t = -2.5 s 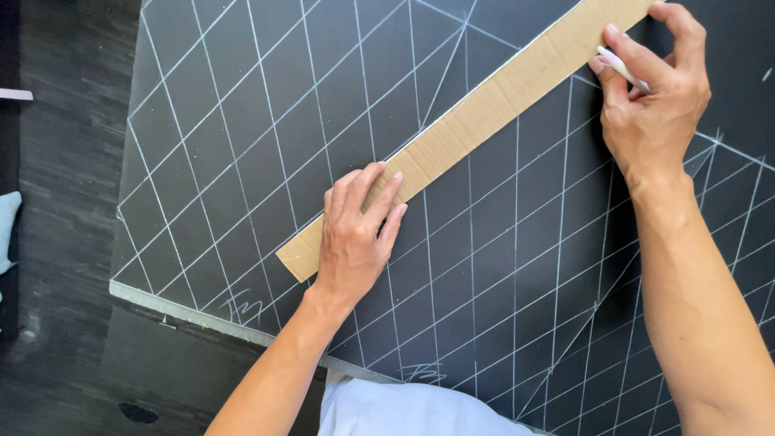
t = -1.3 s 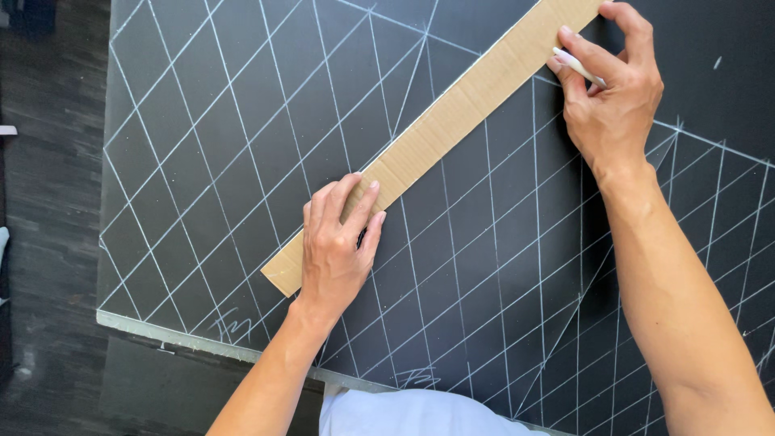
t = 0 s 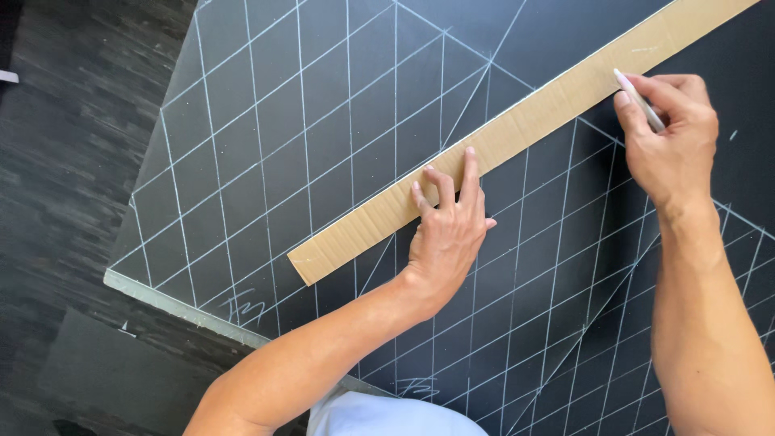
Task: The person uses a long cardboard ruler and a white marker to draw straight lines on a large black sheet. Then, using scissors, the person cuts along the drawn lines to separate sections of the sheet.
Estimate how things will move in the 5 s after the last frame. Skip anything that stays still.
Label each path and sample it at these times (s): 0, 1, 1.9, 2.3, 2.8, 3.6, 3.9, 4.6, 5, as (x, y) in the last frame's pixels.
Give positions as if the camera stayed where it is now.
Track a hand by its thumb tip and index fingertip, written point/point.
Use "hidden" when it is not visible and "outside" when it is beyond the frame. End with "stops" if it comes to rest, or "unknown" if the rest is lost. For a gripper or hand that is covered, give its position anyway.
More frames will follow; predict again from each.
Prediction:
long cardboard ruler: (540, 113) (522, 126) (524, 122) (514, 129) (535, 162) outside outside outside outside
white chalk marker: (638, 101) (498, 117) (524, 92) (486, 118) (731, 221) outside outside outside outside
left hand: (488, 220)/(463, 175) (460, 214)/(461, 171) (457, 212)/(460, 170) (461, 210)/(466, 168) (476, 240)/(490, 196) outside outside outside outside
right hand: (616, 96)/(623, 73) (520, 113)/(498, 107) (547, 84)/(516, 80) (518, 115)/(493, 109) (737, 237)/(755, 215) outside outside outside outside

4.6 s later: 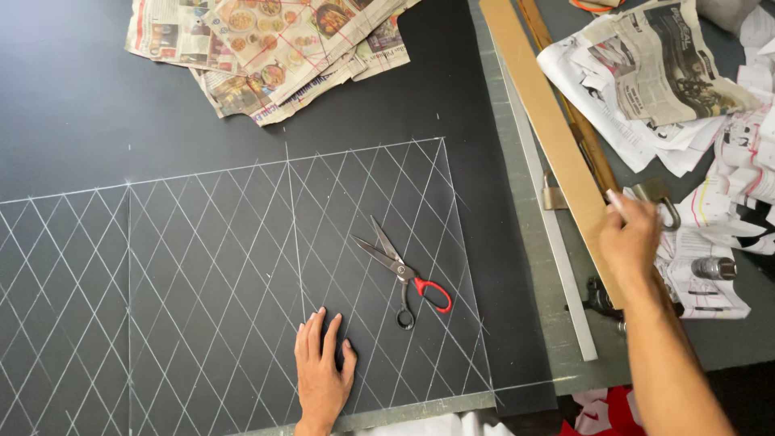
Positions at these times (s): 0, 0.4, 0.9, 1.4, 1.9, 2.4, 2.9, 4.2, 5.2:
white chalk marker: (618, 206) (577, 216) (578, 215) (544, 238) (543, 246) (543, 246) (543, 246) (543, 246) hidden
scissors with red and black handles: (403, 271) (403, 271) (403, 271) (403, 271) (407, 274) (412, 273) (474, 328) outside outside
left hand: (345, 342)/(335, 317) (345, 342)/(336, 317) (345, 342)/(335, 317) (343, 344)/(334, 317) (343, 341)/(318, 314) (334, 343)/(314, 314) (106, 240)/(68, 224) (467, 326)/(481, 300) (363, 352)/(403, 356)
right hand: (607, 210)/(611, 198) (565, 223)/(579, 207) (572, 219)/(581, 205) (529, 240)/(537, 223) (403, 320)/(404, 291) (422, 314)/(421, 274) (469, 393)/(483, 347) outside outside

